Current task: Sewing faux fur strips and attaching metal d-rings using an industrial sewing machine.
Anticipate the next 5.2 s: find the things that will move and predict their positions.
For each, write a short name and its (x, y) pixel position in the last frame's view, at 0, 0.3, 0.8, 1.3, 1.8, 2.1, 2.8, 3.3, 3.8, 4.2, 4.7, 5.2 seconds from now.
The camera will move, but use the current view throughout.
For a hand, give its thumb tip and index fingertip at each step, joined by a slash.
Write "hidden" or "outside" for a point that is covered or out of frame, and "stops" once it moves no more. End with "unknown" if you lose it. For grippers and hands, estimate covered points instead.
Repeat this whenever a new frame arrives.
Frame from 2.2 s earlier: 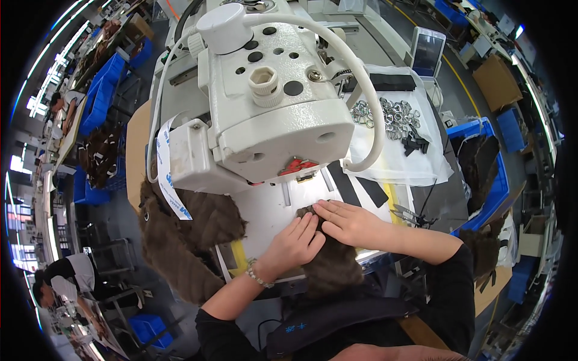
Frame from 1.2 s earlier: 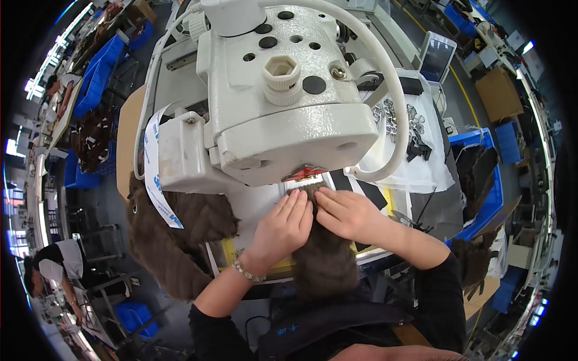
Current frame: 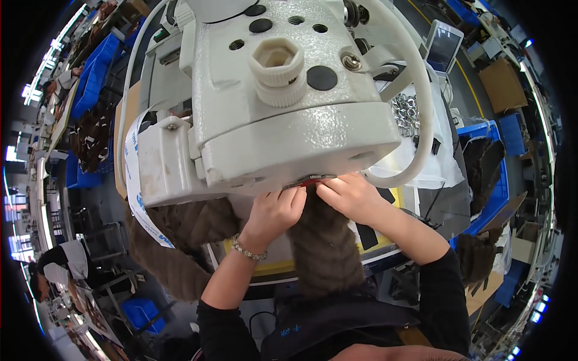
brown faux fur strip: (323, 240) (324, 240) (323, 240) (323, 238) (323, 240) (322, 240) (321, 241) (325, 241) (323, 240) (323, 236) (313, 245) (308, 246)
left hand: (293, 194)/(298, 185) (293, 195)/(298, 184) (293, 192)/(298, 183) (288, 191)/(290, 182) (290, 197)/(292, 189) (289, 197)/(291, 191) (291, 194)/(292, 185) (289, 193)/(292, 185) (290, 191)/(291, 185) (285, 201)/(292, 188) (319, 200)/(325, 185) (311, 196)/(322, 183)
right hand: (329, 194)/(322, 185) (329, 192)/(325, 186) (325, 190)/(327, 187) (330, 185)/(323, 175) (329, 190)/(324, 185) (326, 187)/(321, 183) (327, 187)/(321, 182) (330, 185)/(329, 184) (324, 184)/(325, 182) (332, 190)/(329, 184) (329, 233)/(320, 214) (324, 229)/(318, 212)

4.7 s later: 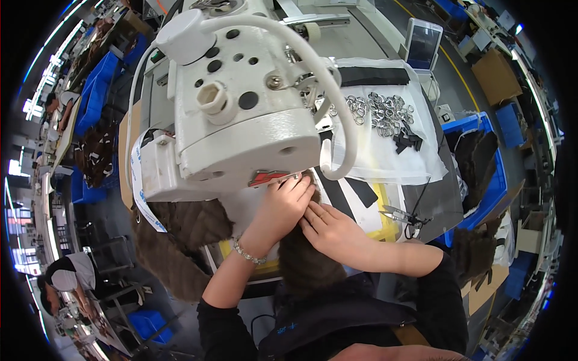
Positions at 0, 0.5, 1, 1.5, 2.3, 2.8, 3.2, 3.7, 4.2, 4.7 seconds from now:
brown faux fur strip: (303, 245) (299, 247) (303, 240) (309, 237) (307, 225) (312, 239) stops
small black loop tab: hidden hidden hidden hidden hidden hidden hidden (396, 136) (409, 137) (313, 261)
left hand: (305, 203)/(311, 189) (298, 200)/(307, 187) (290, 203)/(300, 191) (294, 227)/(298, 213) (315, 246)/(318, 237) outside outside outside (248, 333)/(240, 324) (312, 258)/(317, 249)
right hand: (316, 233)/(306, 216) (312, 230)/(306, 214) (318, 226)/(311, 211) (329, 227)/(313, 214) (307, 202)/(290, 193) (412, 202)/(411, 191) (434, 205)/(435, 197) (399, 141)/(397, 134) (407, 141)/(411, 137) (315, 265)/(318, 260)

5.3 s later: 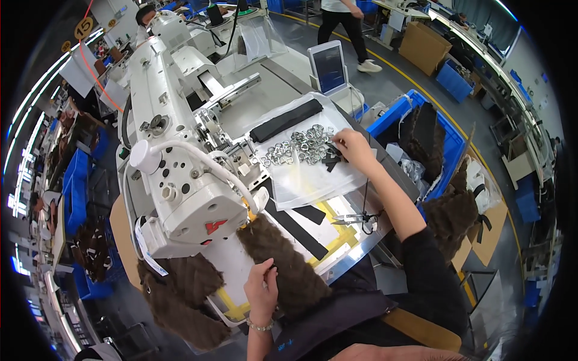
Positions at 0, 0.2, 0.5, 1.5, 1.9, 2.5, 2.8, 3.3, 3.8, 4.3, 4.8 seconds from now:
small black loop tab: (274, 265) (274, 264) (274, 265) (278, 251) (272, 249) (268, 252) (260, 252) (255, 224) (255, 223) (255, 226) hidden
metal D-ring: hidden hidden (312, 129) (281, 254) (276, 254) (270, 257) (263, 255) (257, 227) (256, 228) hidden hidden
left hand: (272, 269)/(270, 260) (273, 267)/(272, 259) (272, 268)/(270, 262) (277, 262)/(277, 260) (273, 264)/(272, 258) (267, 262)/(266, 261) (261, 257)/(257, 257) (262, 246)/(243, 229) (263, 240)/(239, 223) (261, 238)/(249, 226) (264, 237)/(251, 221)
right hand: (334, 145)/(333, 142) (316, 129)/(315, 125) (316, 127)/(314, 125) (284, 253)/(281, 246) (282, 258)/(277, 249) (279, 259)/(272, 255) (268, 257)/(264, 252) (262, 227)/(260, 223) (261, 227)/(259, 222) (262, 231)/(260, 226) (263, 225)/(260, 219)

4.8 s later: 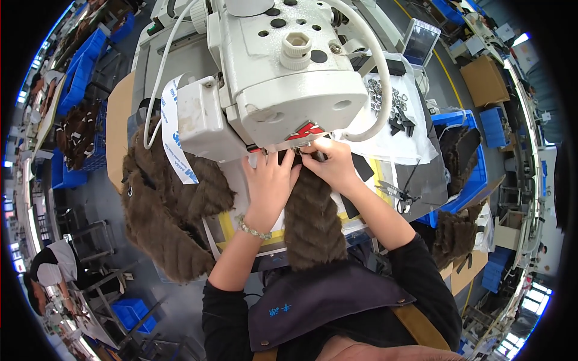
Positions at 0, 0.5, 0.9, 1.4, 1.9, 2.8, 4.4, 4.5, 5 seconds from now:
left hand: (294, 168)/(290, 145) (291, 171)/(289, 150) (292, 170)/(290, 146) (294, 169)/(291, 148) (291, 169)/(290, 147) (291, 171)/(287, 149) (288, 169)/(290, 150) (288, 169)/(290, 150) (285, 168)/(279, 152)
right hand: (306, 155)/(307, 147) (301, 158)/(300, 153) (300, 162)/(299, 155) (303, 163)/(300, 152) (303, 156)/(301, 150) (300, 152)/(300, 145) (302, 180)/(299, 155) stops

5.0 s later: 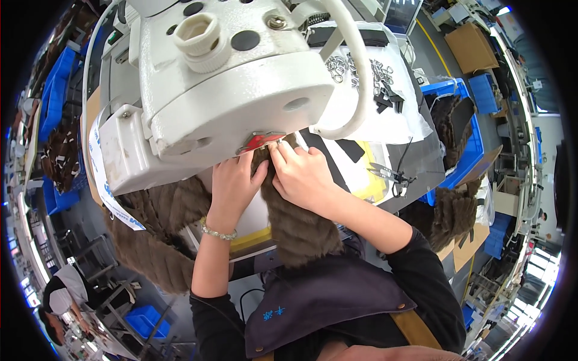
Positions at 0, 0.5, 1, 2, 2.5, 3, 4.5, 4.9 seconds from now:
brown faux fur strip: (298, 217) (289, 217) (295, 218) (315, 226) (308, 234) (308, 241) stops
black fabric strap: hidden hidden hidden (307, 168) (292, 176) (279, 192) (291, 188) (292, 190)
small black loop tab: hidden hidden hidden (323, 204) (308, 217) (307, 227) stops
left hand: (264, 162)/(255, 147) (254, 162)/(247, 142) (259, 168)/(254, 146) (311, 256)/(304, 212) (303, 240)/(291, 217) (295, 220)/(292, 231) (308, 222)/(294, 221) (310, 220)/(301, 216)
right hand: (281, 172)/(276, 144) (273, 171)/(271, 144) (280, 179)/(273, 145) (315, 218)/(313, 211) (310, 213)/(313, 217) (311, 217)/(310, 222) (310, 214)/(313, 223) (310, 223)/(311, 222)

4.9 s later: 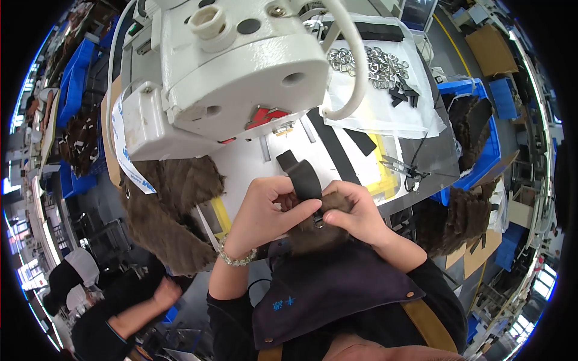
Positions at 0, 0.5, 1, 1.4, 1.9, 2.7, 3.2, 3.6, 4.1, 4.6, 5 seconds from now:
brown faux fur strip: (318, 235) (374, 258) (504, 236) (482, 220) (463, 214) stops
black fabric strap: (303, 176) (374, 213) (519, 215) hidden hidden hidden hidden hidden hidden hidden hidden
small black loop tab: (318, 216) (397, 243) hidden hidden hidden hidden hidden hidden hidden hidden hidden
metal D-ring: (319, 224) (396, 252) (474, 221) (494, 209) hidden hidden hidden hidden hidden hidden hidden
black fabric strap: (336, 152) (336, 152) (336, 152) (336, 152) (341, 146) (332, 140) (329, 143) (329, 142) (324, 137) (327, 136) (329, 139)
left hand: (318, 206)/(309, 202) (321, 163)/(315, 133) (335, 184)/(343, 162) (327, 178)/(334, 161) (344, 196)/(347, 173) (337, 171)/(338, 163) (336, 176)/(332, 174) (335, 177)/(333, 177) (338, 177)/(335, 176) (335, 172)/(330, 164) (335, 168)/(335, 166)
right hand: (318, 209)/(320, 209) (397, 247)/(394, 233) (512, 217)/(519, 208) (503, 203)/(500, 203) (504, 199)/(503, 218) (348, 183)/(349, 162) (342, 177)/(341, 171) (343, 177)/(342, 172) (344, 178)/(343, 172) (343, 175)/(347, 163) (341, 171)/(342, 166)

